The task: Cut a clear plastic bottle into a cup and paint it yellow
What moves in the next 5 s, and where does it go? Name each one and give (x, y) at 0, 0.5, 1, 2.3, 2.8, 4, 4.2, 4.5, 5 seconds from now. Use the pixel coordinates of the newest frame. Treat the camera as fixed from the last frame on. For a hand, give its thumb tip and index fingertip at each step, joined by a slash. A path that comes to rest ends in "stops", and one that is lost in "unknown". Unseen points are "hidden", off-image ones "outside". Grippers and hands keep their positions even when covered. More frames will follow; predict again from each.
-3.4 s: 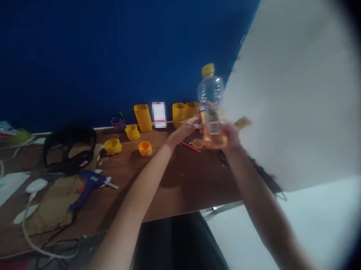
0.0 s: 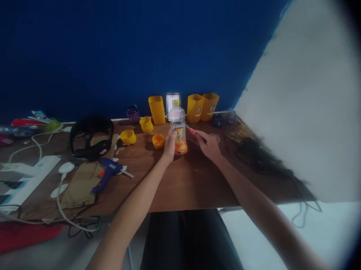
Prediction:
clear plastic bottle with yellow cap: (179, 129) (178, 127) (178, 128) (174, 127) (175, 128) (184, 129) (186, 130) (188, 131) (184, 131)
red utility knife: (194, 133) (194, 134) (193, 134) (191, 138) (194, 142) (193, 150) stops
left hand: (176, 131)/(178, 128) (177, 131)/(177, 127) (177, 131)/(177, 128) (174, 130)/(176, 131) (173, 130)/(176, 130) (181, 132)/(184, 134) (183, 133)/(185, 134) (184, 134)/(188, 134) (179, 132)/(184, 133)
right hand: (198, 135)/(193, 132) (197, 137)/(192, 133) (198, 137)/(193, 132) (194, 140)/(189, 136) (197, 143)/(192, 141) (196, 151)/(191, 151) (196, 152)/(192, 153) (197, 152)/(194, 156) (195, 150)/(193, 153)

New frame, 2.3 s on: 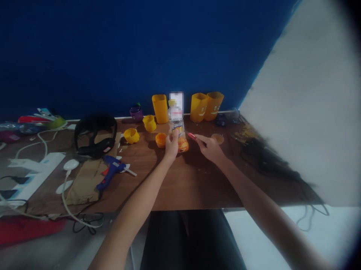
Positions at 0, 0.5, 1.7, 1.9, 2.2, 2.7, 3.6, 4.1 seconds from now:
clear plastic bottle with yellow cap: (178, 127) (178, 127) (187, 128) (189, 129) (191, 130) (188, 130) stops
red utility knife: (195, 137) (197, 141) (196, 150) (197, 151) (198, 152) (197, 150) (199, 136) (199, 136)
orange printed bottle label: (181, 140) (181, 140) (186, 142) stops
left hand: (177, 130)/(179, 130) (176, 129)/(179, 129) (184, 131)/(187, 133) (186, 132)/(188, 134) (188, 133)/(191, 133) (183, 131)/(187, 133) (181, 130)/(187, 134) (180, 129)/(188, 134)
right hand: (197, 140)/(192, 136) (200, 142)/(195, 141) (199, 151)/(194, 151) (199, 152)/(195, 153) (200, 152)/(197, 156) (198, 150)/(196, 153) (201, 137)/(197, 137) (201, 136)/(196, 134)

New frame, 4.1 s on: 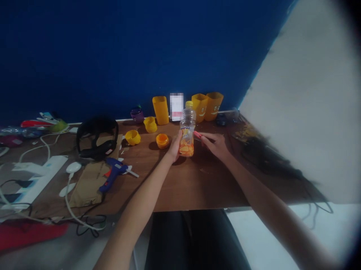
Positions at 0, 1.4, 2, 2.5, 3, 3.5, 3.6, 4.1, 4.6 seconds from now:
clear plastic bottle with yellow cap: (187, 130) (193, 133) (192, 133) (191, 132) (190, 130) (188, 129) (188, 129) (194, 128) (200, 124)
red utility knife: (200, 136) (218, 124) (210, 136) (209, 135) (202, 156) (214, 151) (213, 143) (202, 141) (204, 138)
orange printed bottle label: (187, 143) (190, 147) (192, 147) (194, 145) (193, 146) (194, 145) (194, 144) (194, 140) (194, 136)
left hand: (181, 129)/(188, 134) (187, 133)/(194, 138) (193, 139)/(189, 132) (195, 141)/(183, 130) (196, 141)/(183, 130) unknown
right hand: (202, 137)/(197, 134) (213, 129)/(211, 127) (200, 138)/(201, 135) (201, 136)/(207, 144) (199, 147)/(204, 155) (202, 144)/(204, 153) (205, 138)/(205, 147) (195, 144)/(201, 128) (199, 137)/(204, 129)

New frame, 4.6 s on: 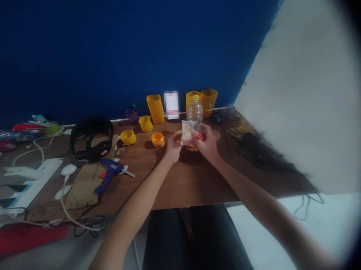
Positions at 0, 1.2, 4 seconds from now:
clear plastic bottle with yellow cap: (194, 121) (198, 123) (322, 81)
red utility knife: (199, 136) (206, 130) (294, 113)
orange printed bottle label: (188, 134) (196, 135) (233, 95)
left hand: (190, 139)/(187, 133) (192, 141)/(191, 133) (235, 120)/(237, 111)
right hand: (194, 135)/(198, 126) (196, 136)/(202, 131) (260, 107)/(268, 98)

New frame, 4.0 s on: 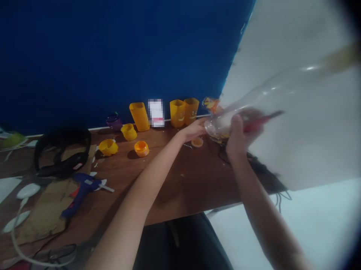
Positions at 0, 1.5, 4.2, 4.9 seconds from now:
clear plastic bottle with yellow cap: (276, 96) (173, 134) (174, 136) (174, 148)
red utility knife: (259, 121) (187, 141) (198, 140) (205, 132)
orange printed bottle label: (212, 105) (215, 125) stops
left hand: (214, 128)/(216, 120) (175, 152)/(167, 136) (173, 153)/(167, 140) (176, 158)/(169, 150)
right hand: (233, 117)/(239, 109) (186, 143)/(184, 140) (193, 137)/(194, 134) (196, 123)/(193, 132)

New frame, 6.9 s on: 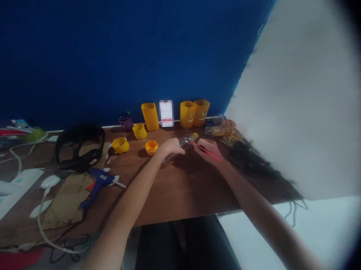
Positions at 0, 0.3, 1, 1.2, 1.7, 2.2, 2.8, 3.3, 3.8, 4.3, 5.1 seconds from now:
right hand: (194, 145)/(199, 151) (194, 146)/(199, 152) (195, 147)/(200, 152) (195, 148)/(201, 153) (197, 147)/(203, 153) (196, 144)/(200, 149) (195, 147)/(201, 151) (193, 153)/(198, 156) (199, 144)/(203, 149) (196, 147)/(203, 152) (197, 144)/(203, 148)

